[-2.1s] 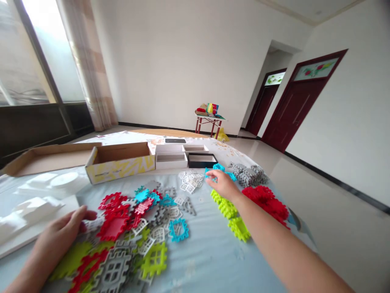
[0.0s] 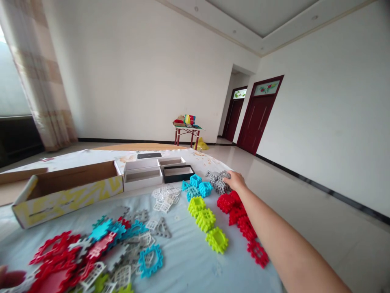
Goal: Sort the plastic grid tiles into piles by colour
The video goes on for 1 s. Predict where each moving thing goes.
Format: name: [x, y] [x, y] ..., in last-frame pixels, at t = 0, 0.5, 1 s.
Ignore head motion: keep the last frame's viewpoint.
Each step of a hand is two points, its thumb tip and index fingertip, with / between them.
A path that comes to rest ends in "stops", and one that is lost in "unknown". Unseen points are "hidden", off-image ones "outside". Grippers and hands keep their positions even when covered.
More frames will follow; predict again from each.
right hand: [224, 179]/[226, 172] [194, 194]/[192, 187] [109, 284]/[117, 252]

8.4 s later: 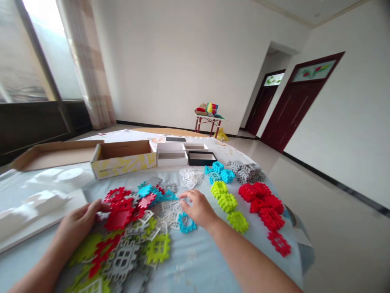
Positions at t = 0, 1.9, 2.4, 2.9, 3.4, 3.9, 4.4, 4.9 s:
blue square frame tile: [186, 222] [209, 177] [227, 173] stops
right hand: [181, 204]/[178, 200] [207, 186]/[209, 174] [226, 171]/[232, 168] [224, 175]/[228, 169] [190, 196]/[188, 189] [173, 232]/[168, 221] [181, 238]/[175, 218] [184, 236]/[181, 218]

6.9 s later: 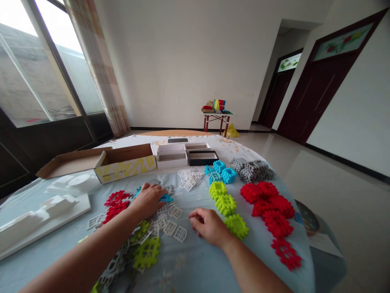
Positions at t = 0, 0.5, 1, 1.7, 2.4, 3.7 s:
blue triangular tile: [166, 199] [169, 199] [170, 190] [193, 175] [207, 167] hidden
left hand: [163, 202]/[168, 195] [172, 203]/[174, 200] [171, 187]/[173, 185] [192, 179]/[190, 178] [206, 161]/[203, 165] [177, 210]/[174, 207]

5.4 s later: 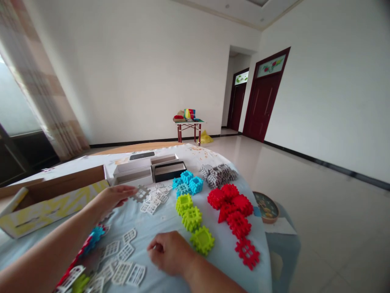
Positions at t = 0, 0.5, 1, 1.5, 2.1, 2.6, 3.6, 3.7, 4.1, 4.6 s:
small grey tile: [141, 194] [200, 161] hidden hidden hidden hidden hidden hidden hidden hidden
white lattice window piece: hidden hidden hidden [126, 240] [128, 237] [122, 224] hidden hidden hidden hidden
white lattice window piece: hidden hidden hidden hidden hidden [108, 254] [108, 254] [108, 254] [100, 245] [139, 199]
left hand: [140, 191]/[137, 191] [199, 159]/[196, 160] [192, 161]/[190, 166] [119, 240]/[123, 236] [127, 238]/[129, 234] [125, 224]/[125, 224] unknown

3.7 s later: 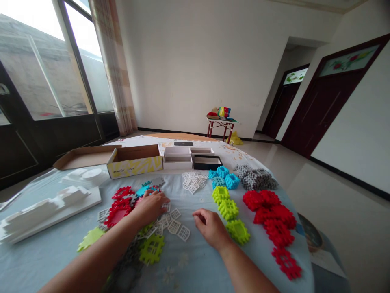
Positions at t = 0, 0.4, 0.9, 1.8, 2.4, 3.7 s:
white lattice window piece: [166, 207] [164, 198] [187, 176] hidden hidden hidden
left hand: [166, 210]/[170, 205] [172, 199]/[170, 200] [190, 173]/[186, 174] [175, 230]/[178, 221] [179, 206]/[177, 211] [184, 230]/[188, 222]

